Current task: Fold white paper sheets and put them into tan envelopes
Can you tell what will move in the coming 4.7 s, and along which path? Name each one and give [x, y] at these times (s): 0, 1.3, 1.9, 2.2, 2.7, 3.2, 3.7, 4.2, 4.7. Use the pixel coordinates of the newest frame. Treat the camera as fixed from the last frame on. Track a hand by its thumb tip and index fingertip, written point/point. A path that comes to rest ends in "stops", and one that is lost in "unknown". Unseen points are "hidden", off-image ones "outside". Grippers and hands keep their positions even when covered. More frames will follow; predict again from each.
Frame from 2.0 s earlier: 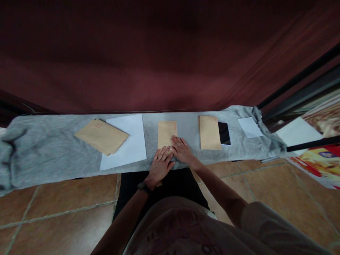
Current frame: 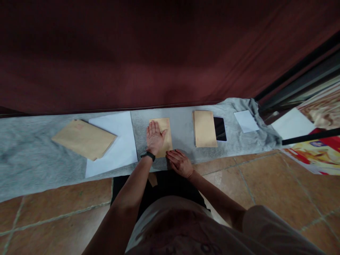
left hand: [165, 131]/[156, 123] [162, 161]/[160, 149] [165, 167]/[167, 156] [165, 168]/[167, 157] [167, 168]/[166, 158] [169, 169]/[170, 157] stops
right hand: [170, 163]/[165, 157] [170, 160]/[165, 156] [163, 140]/[161, 132] [162, 133]/[162, 124] [164, 154]/[159, 145] [160, 134]/[158, 126] [148, 148]/[144, 140] [161, 132]/[160, 124] [165, 143]/[163, 133]

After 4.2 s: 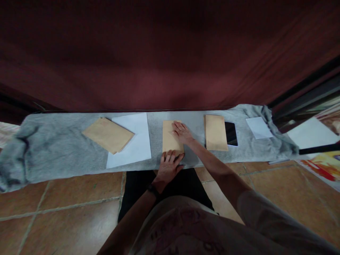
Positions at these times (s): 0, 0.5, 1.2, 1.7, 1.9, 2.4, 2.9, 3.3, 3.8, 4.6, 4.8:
left hand: [183, 166]/[184, 154] [181, 166]/[183, 156] [180, 154]/[181, 145] [184, 135]/[182, 126] [185, 131]/[182, 123] [183, 145]/[184, 135] [180, 158]/[183, 148] [180, 166]/[181, 153] [176, 168]/[176, 155] [174, 163]/[175, 151] [175, 164]/[176, 153]
right hand: [173, 132]/[173, 125] [177, 143]/[175, 134] [183, 164]/[178, 158] [184, 162]/[179, 158] [184, 162]/[178, 158] [184, 162]/[178, 158] [185, 161]/[179, 158] [185, 159]/[180, 157] [176, 165]/[176, 154] stops

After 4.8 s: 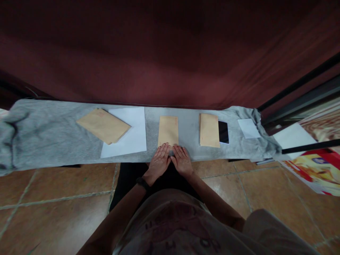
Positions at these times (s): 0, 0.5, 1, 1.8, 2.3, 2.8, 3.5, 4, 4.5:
left hand: [169, 158]/[171, 147] [172, 159]/[172, 148] [175, 162]/[173, 148] [170, 156]/[171, 146] [176, 145]/[176, 136] [180, 134]/[179, 125] [180, 125]/[177, 117] [175, 124]/[173, 117] [170, 127]/[166, 119]

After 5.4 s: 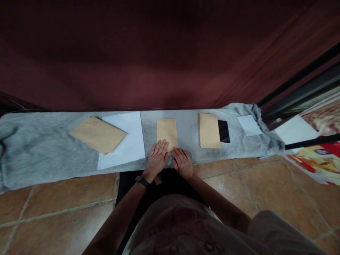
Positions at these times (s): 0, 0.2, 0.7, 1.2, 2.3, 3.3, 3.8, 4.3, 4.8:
left hand: [168, 154]/[168, 144] [169, 157]/[169, 147] [173, 164]/[172, 154] [173, 165]/[175, 154] [173, 165]/[175, 154] [173, 165]/[175, 154] [173, 165]/[174, 156] [173, 165]/[173, 154] [172, 164]/[172, 152]
right hand: [173, 161]/[172, 152] [174, 160]/[172, 152] [171, 154]/[170, 144] [170, 141]/[170, 132] [169, 129]/[172, 121] [171, 143]/[171, 134] [172, 152]/[170, 143] [173, 161]/[171, 152] [175, 164]/[172, 154]

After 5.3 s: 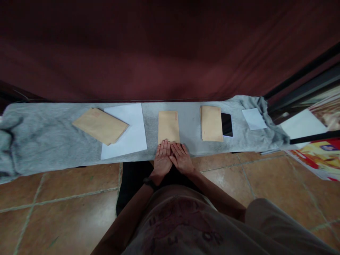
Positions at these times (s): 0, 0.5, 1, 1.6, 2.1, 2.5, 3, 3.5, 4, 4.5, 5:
left hand: [169, 155]/[170, 142] [166, 152]/[162, 141] [179, 145]/[179, 136] [172, 143]/[167, 132] [172, 143]/[167, 132] [171, 143]/[167, 133] [169, 144]/[165, 134] [167, 146]/[163, 136] [169, 150]/[168, 139] stops
right hand: [171, 157]/[170, 146] [176, 155]/[176, 144] [173, 157]/[171, 147] [175, 154]/[174, 144] [176, 152]/[176, 143] [173, 154]/[173, 144] [176, 154]/[176, 143] [175, 153]/[174, 144] [176, 153]/[175, 143] [178, 153]/[177, 143] [178, 149]/[177, 141]

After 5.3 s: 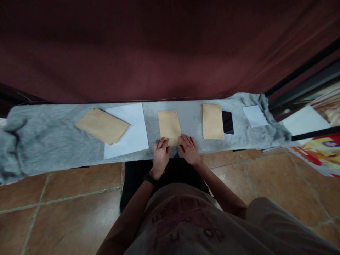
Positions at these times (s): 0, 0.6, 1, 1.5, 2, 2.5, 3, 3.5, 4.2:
left hand: [168, 147]/[169, 141] [176, 151]/[174, 141] [177, 152]/[170, 141] [178, 147]/[173, 138] [181, 144]/[177, 134] [175, 144]/[171, 134] stops
right hand: [180, 146]/[179, 138] [177, 152]/[174, 142] [179, 151]/[178, 141] [180, 151]/[179, 141] [181, 151]/[179, 141] [180, 147]/[178, 140] [178, 141]/[176, 133] [177, 137]/[175, 129] [175, 132]/[174, 124]

